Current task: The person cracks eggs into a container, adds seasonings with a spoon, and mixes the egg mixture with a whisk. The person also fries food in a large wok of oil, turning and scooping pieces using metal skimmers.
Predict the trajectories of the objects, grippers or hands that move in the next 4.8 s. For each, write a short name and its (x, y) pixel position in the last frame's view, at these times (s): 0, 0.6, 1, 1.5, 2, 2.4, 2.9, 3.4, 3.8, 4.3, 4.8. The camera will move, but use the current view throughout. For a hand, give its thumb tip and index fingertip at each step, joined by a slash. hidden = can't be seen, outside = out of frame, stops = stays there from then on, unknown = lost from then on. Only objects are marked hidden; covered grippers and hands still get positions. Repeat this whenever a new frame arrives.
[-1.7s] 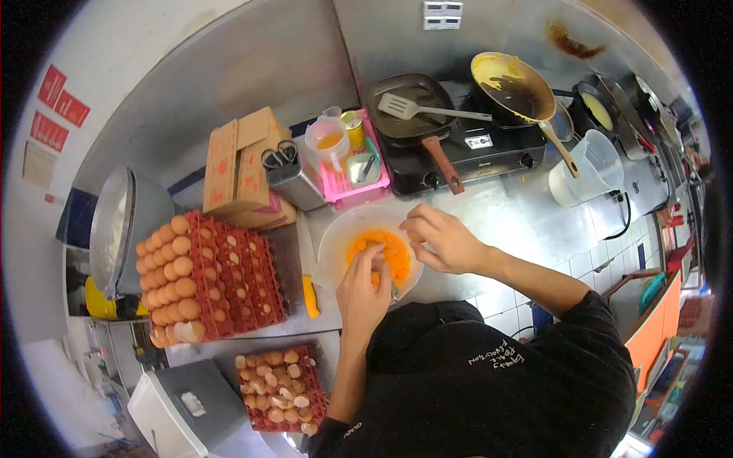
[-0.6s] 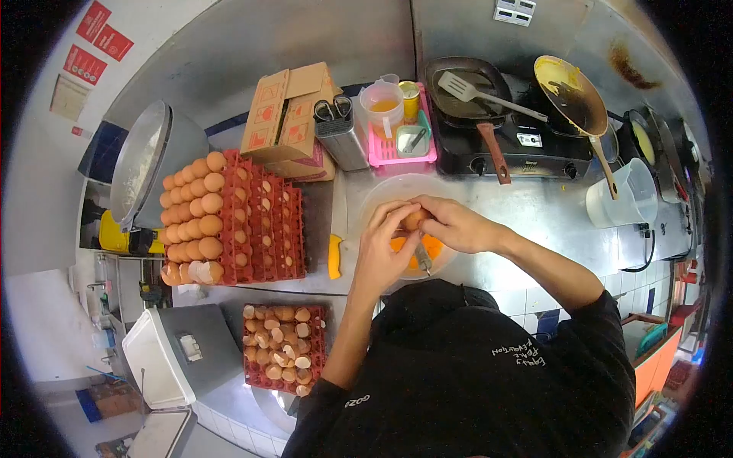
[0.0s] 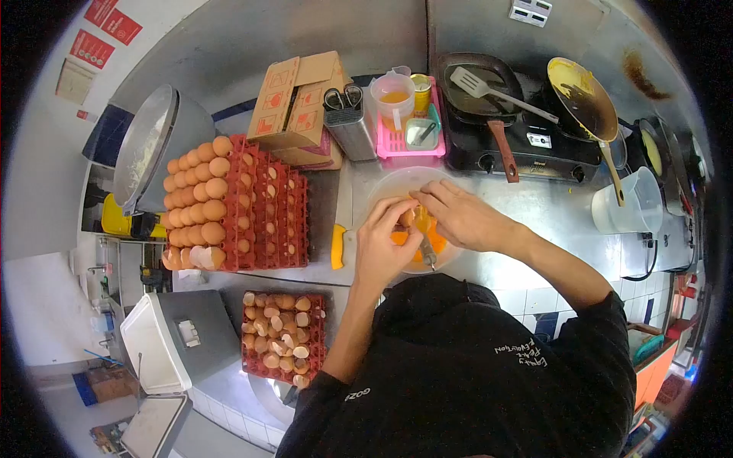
brown egg: (409, 215) (340, 208) (154, 232) (169, 239) stops
brown egg: hidden (173, 241) (173, 241) (169, 240) (334, 194) (480, 205) (451, 196) (416, 210) (412, 216) (351, 212) (162, 247)
left hand: (410, 226)/(413, 201) (336, 243)/(298, 212) (231, 310)/(216, 301) (227, 309)/(214, 301) (283, 285)/(266, 274) (437, 229)/(428, 207) (447, 221)/(437, 192) (423, 222)/(410, 200) (406, 230)/(405, 210) (344, 244)/(321, 220) (227, 311)/(210, 302)
right hand: (436, 221)/(418, 197) (337, 237)/(316, 204) (154, 247)/(139, 238) (174, 246)/(164, 237) (330, 191)/(316, 185) (474, 214)/(470, 194) (440, 212)/(438, 205) (431, 222)/(407, 209) (439, 205)/(404, 191) (355, 231)/(335, 206) (165, 254)/(147, 245)

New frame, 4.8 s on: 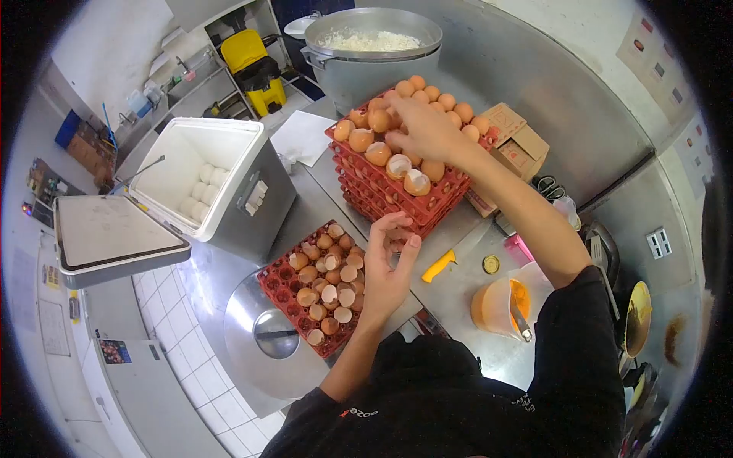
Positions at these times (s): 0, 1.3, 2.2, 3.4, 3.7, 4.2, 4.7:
brown egg: hidden (567, 319) (546, 298) (492, 148) (395, 136) stops
brown egg: (413, 151) (413, 151) (413, 151) (413, 151) (415, 147) (417, 140) (584, 288)
left hand: (417, 239)/(403, 214) (553, 319)/(561, 303) (549, 307)/(558, 290) (539, 305)/(544, 286) (534, 308)/(539, 294) (533, 306)/(538, 295) (541, 304)/(545, 295)
right hand: (388, 130)/(380, 103) (563, 323)/(573, 309) (552, 312)/(551, 291) (491, 168)/(493, 139) (412, 146)/(411, 124) (417, 148)/(415, 120) (586, 292)/(584, 279)

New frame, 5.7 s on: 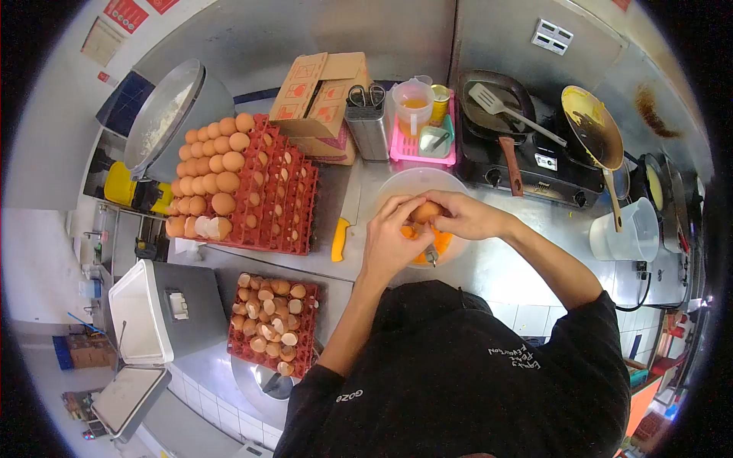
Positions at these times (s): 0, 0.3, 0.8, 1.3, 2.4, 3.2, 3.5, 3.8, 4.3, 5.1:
brown egg: (426, 212) (423, 215) (391, 192) (350, 164) (209, 205) stops
brown egg: (223, 204) (223, 204) (223, 204) (223, 204) (234, 189) (469, 201) (433, 204) (430, 210) hidden hidden
left hand: (428, 224)/(424, 197) (425, 228)/(421, 200) (403, 224)/(410, 201) (377, 219)/(366, 199) (417, 232)/(400, 208) (440, 226)/(430, 199) (434, 222)/(425, 197) (435, 230)/(424, 203) (416, 225)/(412, 207) (240, 340)/(231, 334)
right hand: (433, 225)/(416, 209) (430, 227)/(417, 212) (452, 205)/(433, 181) (350, 188)/(331, 157) (230, 203)/(220, 185) (467, 212)/(461, 192) (436, 211)/(424, 199) (438, 215)/(419, 206) (449, 195)/(427, 175) (228, 317)/(217, 305)

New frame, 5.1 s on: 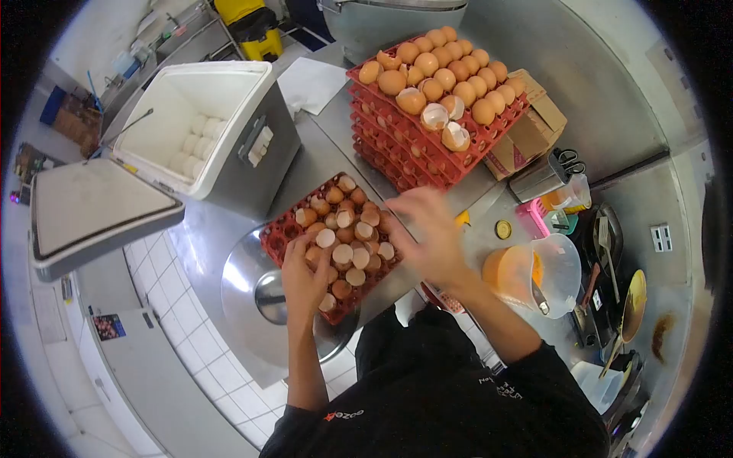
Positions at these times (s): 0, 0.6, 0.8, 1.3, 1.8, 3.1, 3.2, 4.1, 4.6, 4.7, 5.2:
empty brown eggshell: (370, 72) (370, 72) (370, 72) (370, 72) (370, 72) hidden hidden (370, 69) (263, 194) (266, 245) (289, 273)
empty brown eggshell: (392, 81) (393, 79) (392, 79) (290, 232) (295, 216) hidden hidden hidden hidden hidden hidden
empty brown eggshell: (411, 101) (411, 101) (408, 97) (283, 173) (283, 173) (268, 212) (263, 224) hidden hidden hidden (286, 226)
empty eggshell with white inside: (434, 116) (434, 117) (436, 117) (449, 114) (328, 222) hidden hidden hidden hidden hidden hidden
left hand: (328, 247)/(318, 231) (406, 108)/(400, 94) (400, 108)/(397, 96) (284, 242)/(287, 232) (294, 222)/(295, 208) (270, 251)/(263, 237) (270, 245)/(264, 230) (381, 73)/(368, 54) (277, 196)/(269, 180) (277, 248)/(268, 232) (301, 289)/(286, 264)
right hand: (392, 225)/(393, 203) (426, 130)/(440, 105) (424, 129)/(442, 108) (426, 118)/(447, 103) (315, 234)/(329, 211) (297, 217)/(291, 199) (282, 235)/(277, 216) (416, 95)/(431, 79) (433, 90)/(433, 68) (435, 86)/(436, 65) (353, 180)/(348, 149)

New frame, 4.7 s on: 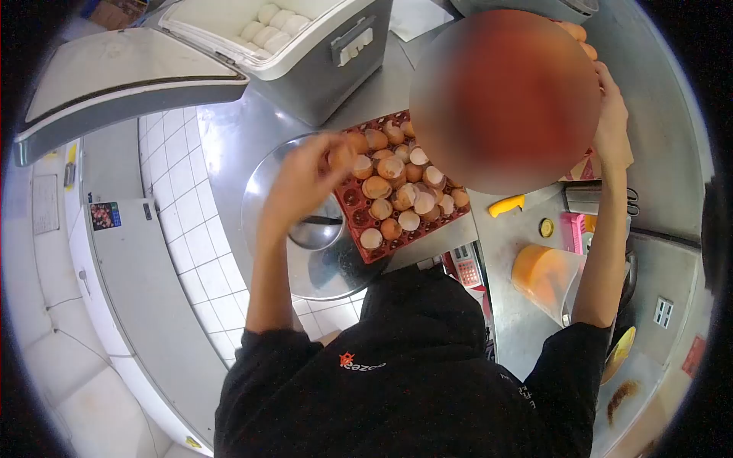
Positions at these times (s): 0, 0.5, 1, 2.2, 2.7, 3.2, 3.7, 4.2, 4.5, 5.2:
brown egg: (530, 27) (530, 27) (530, 27) (533, 29) (371, 110) hidden hidden hidden hidden hidden
brown egg: (566, 74) (566, 74) (566, 74) (566, 74) (596, 96) (339, 144) hidden hidden hidden hidden
brown egg: hidden (571, 98) (571, 98) (580, 101) (597, 102) (339, 146) hidden hidden hidden hidden
empty brown eggshell: (340, 157) (348, 196) (354, 197) (354, 197) (354, 197) hidden hidden hidden hidden hidden
left hand: (351, 165)/(343, 142) (354, 218)/(344, 185) (355, 221)/(350, 186) (540, 36)/(525, 12) (385, 123)/(372, 96) (346, 196)/(335, 162) (336, 180)/(314, 154) (511, 227)/(514, 193) (528, 285)/(531, 259) (564, 271)/(559, 249)
right hand: (575, 77)/(581, 60) (495, 126)/(498, 92) (405, 193)/(403, 166) (574, 105)/(588, 91) (578, 93)/(597, 79) (337, 157)/(337, 138) (415, 196)/(418, 180) (622, 271)/(621, 271) (589, 246)/(588, 246) (598, 253)/(596, 252)

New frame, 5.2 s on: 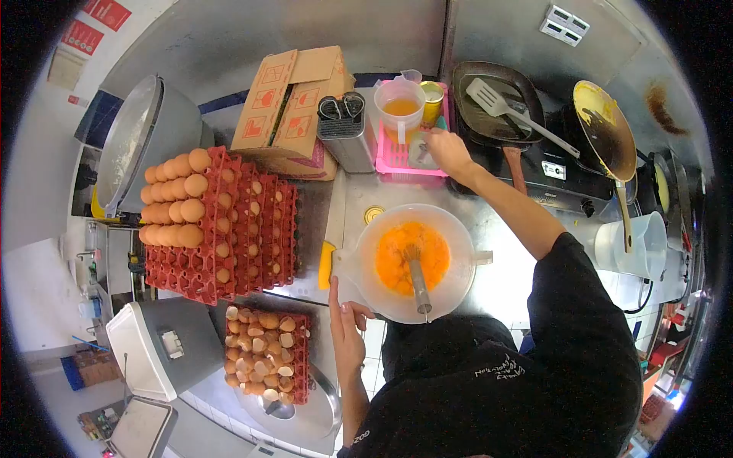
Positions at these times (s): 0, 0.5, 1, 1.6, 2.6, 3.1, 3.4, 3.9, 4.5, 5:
small metal seasoning spoon: (424, 152) (426, 155) (442, 178) (426, 152) (426, 146) (421, 152) (436, 157) (442, 155) (428, 154) (428, 154)
left hand: (347, 300)/(337, 279) (372, 301)/(349, 277) (374, 298)/(358, 273) (372, 298)/(357, 274) (369, 299)/(361, 276) (368, 299)/(360, 277) (370, 295)/(366, 274) (367, 297)/(364, 274) stops
right hand: (433, 144)/(432, 145) (433, 152)/(433, 150) (477, 185)/(471, 181) (445, 156)/(442, 154) (438, 142)/(437, 144) (429, 150)/(429, 147) (462, 159)/(458, 156) (481, 164)/(477, 157) (432, 89)/(434, 91) (435, 81)/(438, 83)

